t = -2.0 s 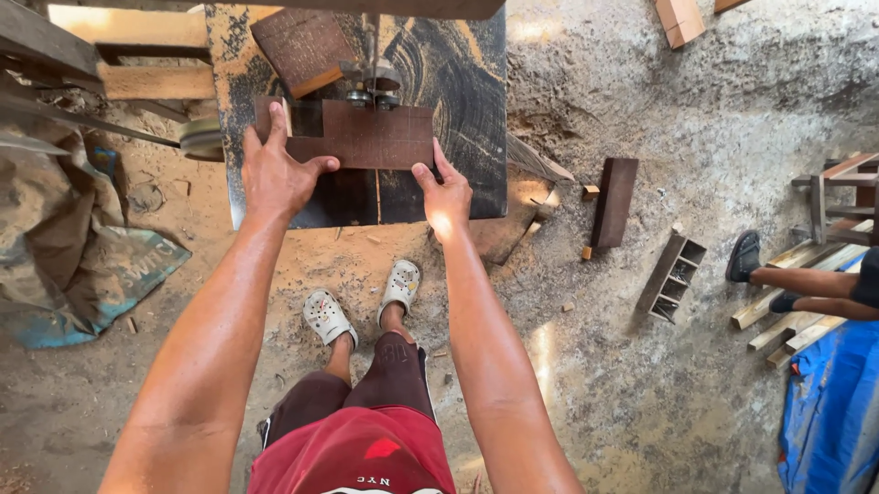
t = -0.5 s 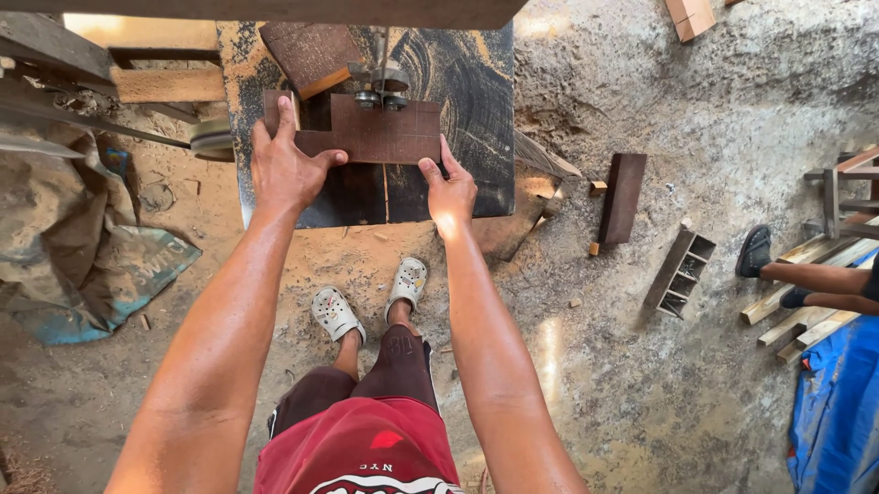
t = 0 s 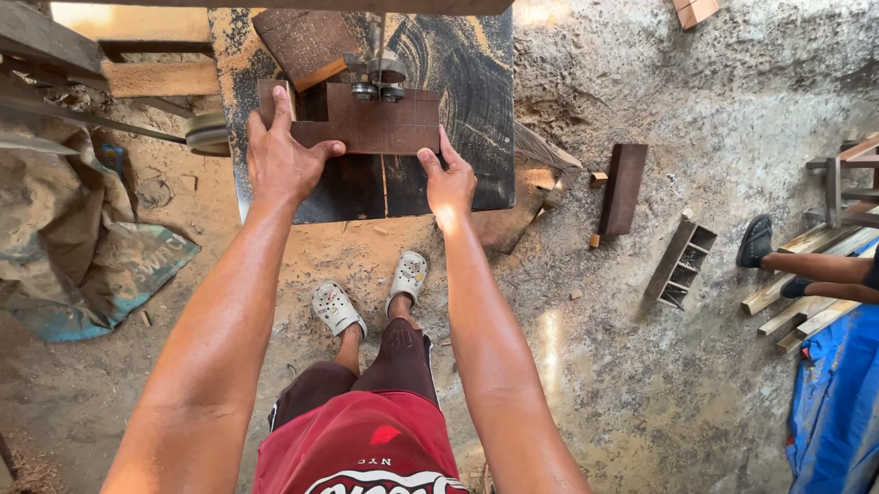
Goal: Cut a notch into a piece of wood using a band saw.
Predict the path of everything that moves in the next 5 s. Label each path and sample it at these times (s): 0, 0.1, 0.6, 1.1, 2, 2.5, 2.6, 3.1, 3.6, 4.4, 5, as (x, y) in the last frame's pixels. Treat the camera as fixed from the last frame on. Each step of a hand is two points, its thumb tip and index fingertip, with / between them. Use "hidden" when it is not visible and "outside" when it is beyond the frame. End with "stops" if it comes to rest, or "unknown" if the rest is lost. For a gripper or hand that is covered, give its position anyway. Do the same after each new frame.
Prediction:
right hand: (419, 149)/(441, 126) (419, 149)/(440, 125) (420, 149)/(441, 125) (428, 146)/(443, 129) (426, 139)/(441, 124) (427, 137)/(442, 122) (427, 137)/(442, 122) (428, 133)/(443, 120) stops

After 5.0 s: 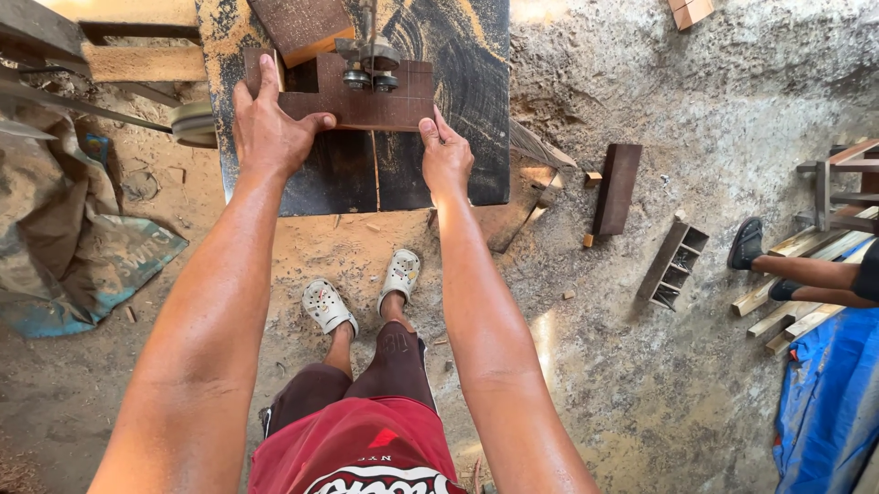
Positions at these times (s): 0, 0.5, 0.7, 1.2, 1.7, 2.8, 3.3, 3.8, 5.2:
notched dark brown wooden board: (339, 92) (339, 91) (339, 90) (343, 103) (342, 104) (335, 144) (325, 170) (313, 131) (304, 122)
left hand: (338, 122)/(262, 55) (339, 121)/(261, 54) (338, 122)/(259, 55) (339, 137)/(265, 70) (340, 140)/(268, 72) (328, 181)/(260, 120) (326, 209)/(280, 163) (328, 164)/(279, 124) (330, 157)/(274, 127)
right hand: (421, 117)/(435, 105) (421, 115)/(434, 103) (421, 115)/(434, 104) (421, 126)/(434, 115) (421, 128)/(433, 116) (414, 167)/(425, 151) (405, 188)/(415, 170) (402, 158)/(412, 142) (395, 149)/(405, 133)

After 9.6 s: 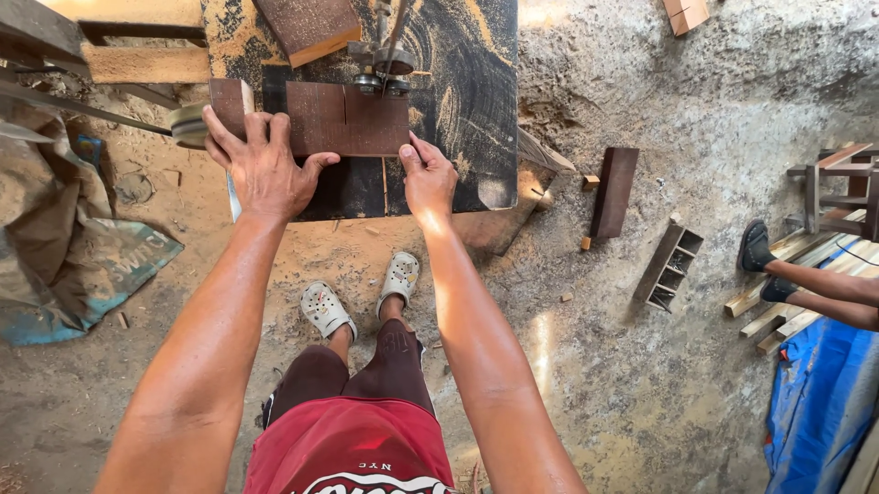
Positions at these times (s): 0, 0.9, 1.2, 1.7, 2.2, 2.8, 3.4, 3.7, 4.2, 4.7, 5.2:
notched dark brown wooden board: (310, 119) (312, 114) (312, 109) (309, 107) (309, 104) stops
left hand: (338, 155)/(284, 122) (338, 152)/(285, 116) (339, 148)/(283, 115) (334, 150)/(284, 111) (335, 147)/(284, 106) stops

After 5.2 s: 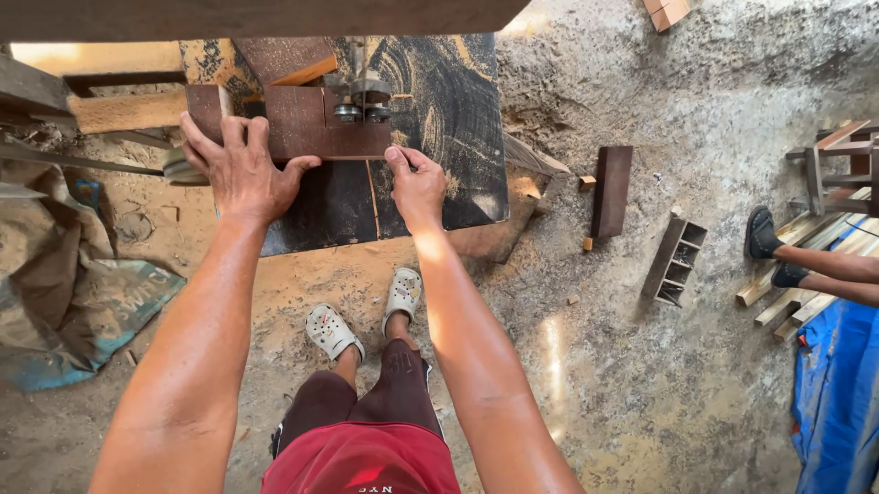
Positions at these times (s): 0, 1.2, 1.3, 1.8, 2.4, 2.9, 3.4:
notched dark brown wooden board: (288, 123) (293, 135) (293, 137) (316, 164) hidden hidden hidden
left hand: (317, 162)/(264, 127) (317, 175)/(268, 138) (316, 178)/(269, 140) (288, 201)/(285, 169) (303, 227)/(303, 201) (320, 277)/(311, 239) (380, 230)/(370, 198)
right hand: (389, 147)/(392, 144) (388, 155)/(387, 157) (388, 156)/(388, 159) (424, 253)/(429, 245) (513, 481)/(496, 471) outside outside/(439, 490)

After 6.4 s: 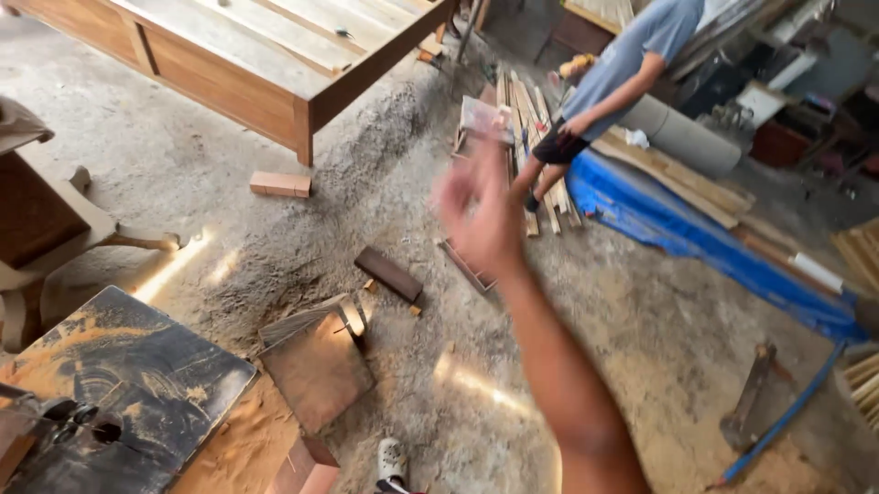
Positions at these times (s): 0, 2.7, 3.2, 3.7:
notched dark brown wooden board: hidden hidden (358, 490) (256, 461)

